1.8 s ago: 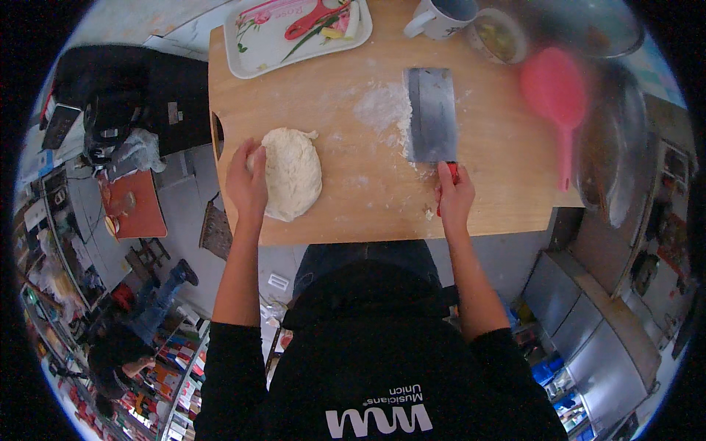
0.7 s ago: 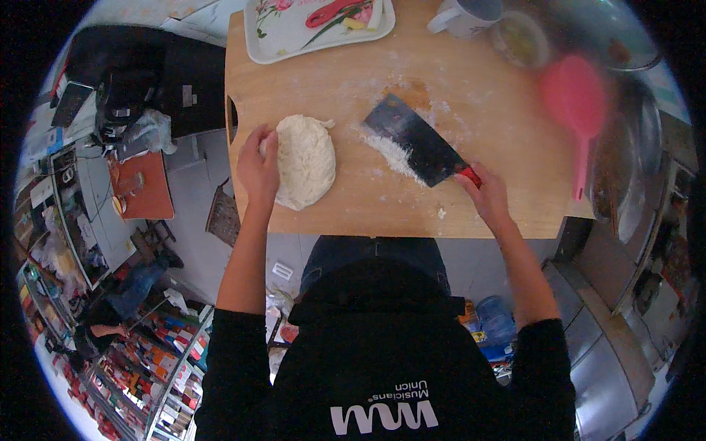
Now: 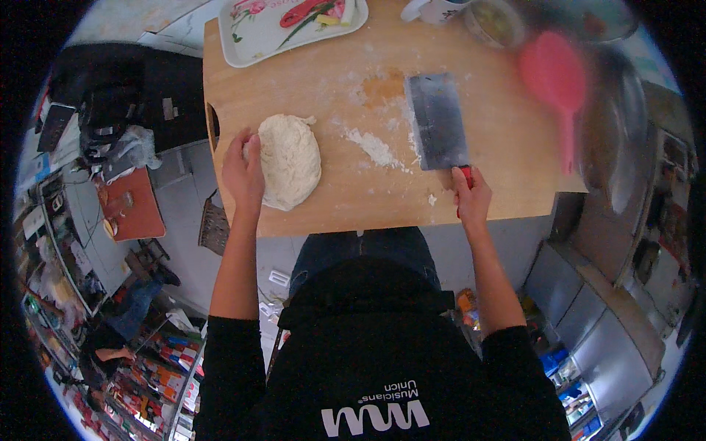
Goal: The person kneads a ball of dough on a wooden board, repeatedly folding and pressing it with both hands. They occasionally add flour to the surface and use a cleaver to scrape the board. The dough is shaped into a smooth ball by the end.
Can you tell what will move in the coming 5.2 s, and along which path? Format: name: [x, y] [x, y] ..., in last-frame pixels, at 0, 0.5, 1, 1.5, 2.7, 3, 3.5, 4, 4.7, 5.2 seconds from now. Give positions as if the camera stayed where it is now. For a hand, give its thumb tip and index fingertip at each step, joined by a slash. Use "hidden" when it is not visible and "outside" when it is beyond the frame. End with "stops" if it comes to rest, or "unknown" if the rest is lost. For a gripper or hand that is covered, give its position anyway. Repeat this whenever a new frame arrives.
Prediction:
ball of dough: [288, 161] [289, 160] [289, 160] [285, 161] [260, 170] [281, 163] [306, 157] [385, 127] [396, 143] [396, 143]
cleaver with red handle: [439, 130] [455, 123] [414, 99] [466, 127] [345, 153] [363, 136] [347, 130] [458, 105] hidden hidden
left hand: [254, 137]/[247, 131] [257, 137]/[250, 132] [253, 138]/[247, 133] [244, 150]/[242, 143] [314, 142]/[293, 116] [257, 150]/[246, 136] [286, 141]/[271, 130] [436, 127]/[425, 75] [343, 146]/[317, 121] [354, 142]/[330, 113]
right hand: [456, 168]/[458, 176] [463, 164]/[462, 175] [434, 135]/[439, 145] [484, 172]/[487, 176] [357, 218]/[365, 214] [374, 204]/[383, 198] [381, 198]/[388, 186] [467, 184]/[473, 179] unknown

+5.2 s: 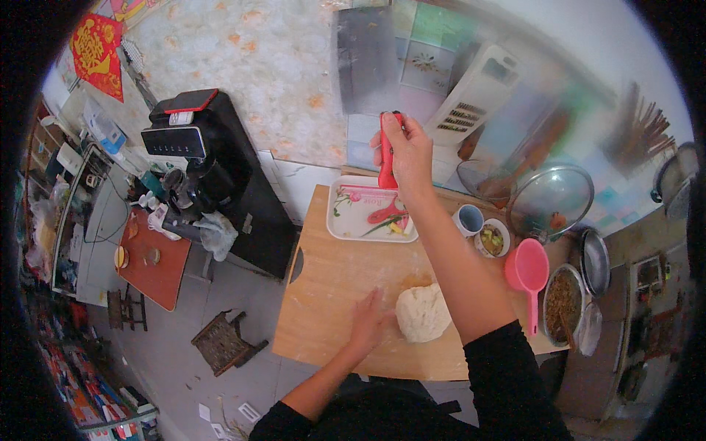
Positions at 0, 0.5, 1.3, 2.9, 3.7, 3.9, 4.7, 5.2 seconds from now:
ball of dough: [422, 312] [422, 312] [448, 320] [445, 336] [446, 319] [449, 305] [450, 303] [438, 334]
cleaver with red handle: [370, 75] [413, 142] hidden hidden hidden hidden hidden hidden
left hand: [390, 313]/[379, 290] [399, 306]/[394, 285] [438, 288]/[426, 290] [457, 328]/[451, 324] [458, 303]/[453, 299] [462, 277]/[451, 280] [461, 279]/[445, 284] [428, 324]/[424, 322]
right hand: [387, 115]/[381, 126] [409, 118]/[414, 110] [443, 312]/[446, 292] [453, 345]/[463, 325] [453, 326]/[463, 303] [456, 304]/[463, 287] [452, 299]/[459, 283] [431, 347]/[442, 312]

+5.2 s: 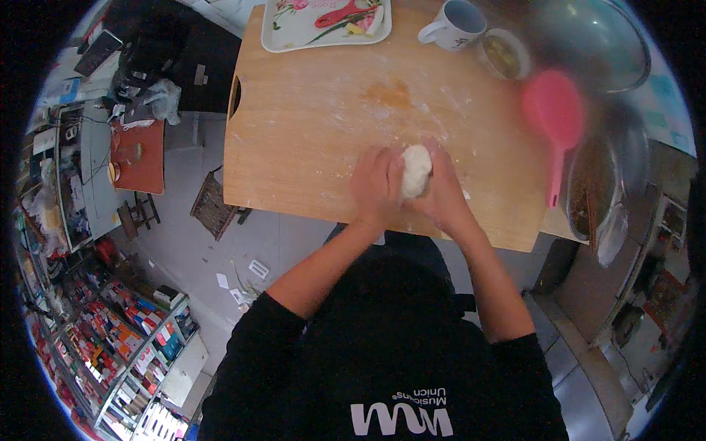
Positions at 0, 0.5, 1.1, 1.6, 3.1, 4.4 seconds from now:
ball of dough: [406, 174] [400, 139] [393, 151] [395, 168] [396, 151] [416, 145]
left hand: [396, 158]/[397, 155] [390, 78]/[387, 91] [413, 106]/[407, 108] [416, 145]/[412, 135] [427, 154]/[423, 140] [447, 107]/[434, 108]
right hand: [405, 192]/[420, 143] [411, 124]/[418, 96] [413, 132]/[416, 109] [415, 174]/[424, 134] [413, 173]/[433, 140] [439, 126]/[443, 110]

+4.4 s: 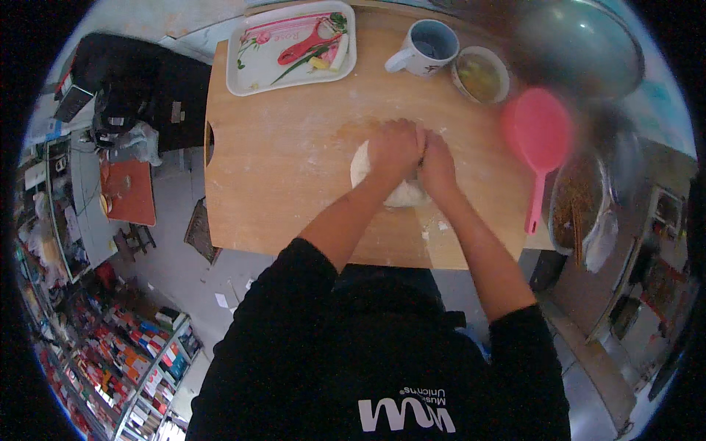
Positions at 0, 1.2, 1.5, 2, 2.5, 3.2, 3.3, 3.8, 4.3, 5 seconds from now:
ball of dough: [393, 173] [381, 192] [389, 158] [361, 200] [375, 196] [376, 192] [379, 182] [379, 203] [380, 158] [379, 143]
left hand: [422, 133]/[410, 133] [412, 198]/[408, 183] [437, 139]/[422, 138] [353, 155]/[360, 161] [390, 154]/[383, 152] [405, 168]/[399, 160] [404, 138]/[394, 136] [402, 198]/[398, 184] [398, 92]/[391, 111] [408, 96]/[391, 107]
right hand: [415, 152]/[419, 134] [397, 205]/[413, 183] [419, 154]/[430, 143] [373, 200]/[362, 160] [391, 173]/[397, 149] [397, 186]/[410, 162] [402, 159]/[406, 143] [389, 211]/[409, 183] [394, 139]/[403, 116] [392, 123]/[408, 112]

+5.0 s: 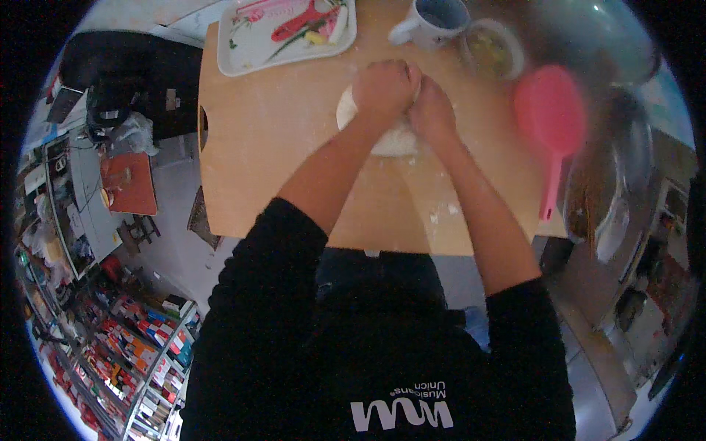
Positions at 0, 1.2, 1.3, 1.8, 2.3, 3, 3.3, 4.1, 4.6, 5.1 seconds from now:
ball of dough: [384, 121] [438, 197] [437, 220] [442, 163] [361, 129] [371, 131] [374, 127] [385, 138] [394, 209] [381, 146]
left hand: [415, 71]/[397, 83] [433, 160]/[431, 160] [431, 211]/[431, 194] [472, 127]/[458, 125] [311, 131]/[324, 137] [315, 173]/[314, 168] [326, 112]/[323, 106] [371, 85]/[362, 97] [397, 207]/[393, 181] [391, 88]/[382, 101]
right hand: [398, 100]/[415, 89] [419, 213]/[444, 181] [422, 233]/[445, 204] [458, 148]/[462, 135] [448, 211]/[468, 190] [417, 178]/[425, 173] [396, 129]/[412, 110] [406, 144]/[419, 123] [390, 212]/[406, 184] [397, 132]/[403, 108]

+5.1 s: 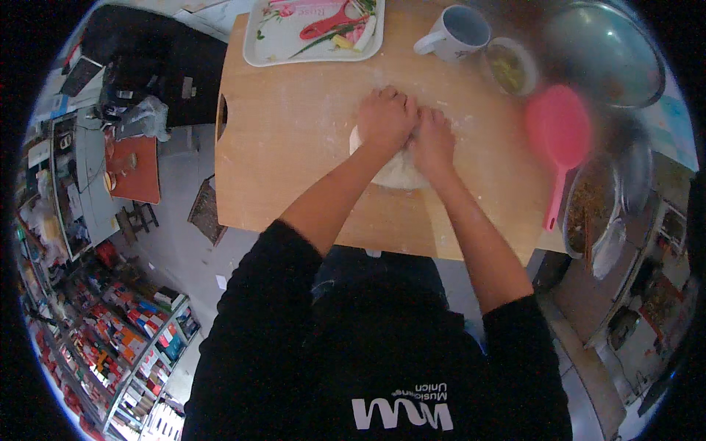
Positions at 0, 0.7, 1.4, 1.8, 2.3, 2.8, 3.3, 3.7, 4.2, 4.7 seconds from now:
ball of dough: [395, 157] [395, 150] [392, 148] [391, 180] [403, 139] [412, 176] [414, 182] [419, 201] [417, 165] [412, 189]
left hand: [410, 101]/[399, 113] [418, 96]/[407, 101] [420, 103]/[410, 106] [423, 182]/[417, 167] [435, 123]/[429, 117] [406, 102]/[404, 107] [409, 138]/[405, 138] [412, 156]/[413, 156] [414, 108]/[409, 117] [396, 183]/[394, 171]
right hand: [411, 144]/[419, 121] [414, 138]/[426, 117] [419, 134]/[429, 116] [410, 196]/[426, 170] [423, 138]/[438, 119] [417, 112]/[419, 119] [411, 145]/[416, 141] [429, 178]/[425, 175] [427, 115]/[427, 118] [399, 190]/[400, 173]

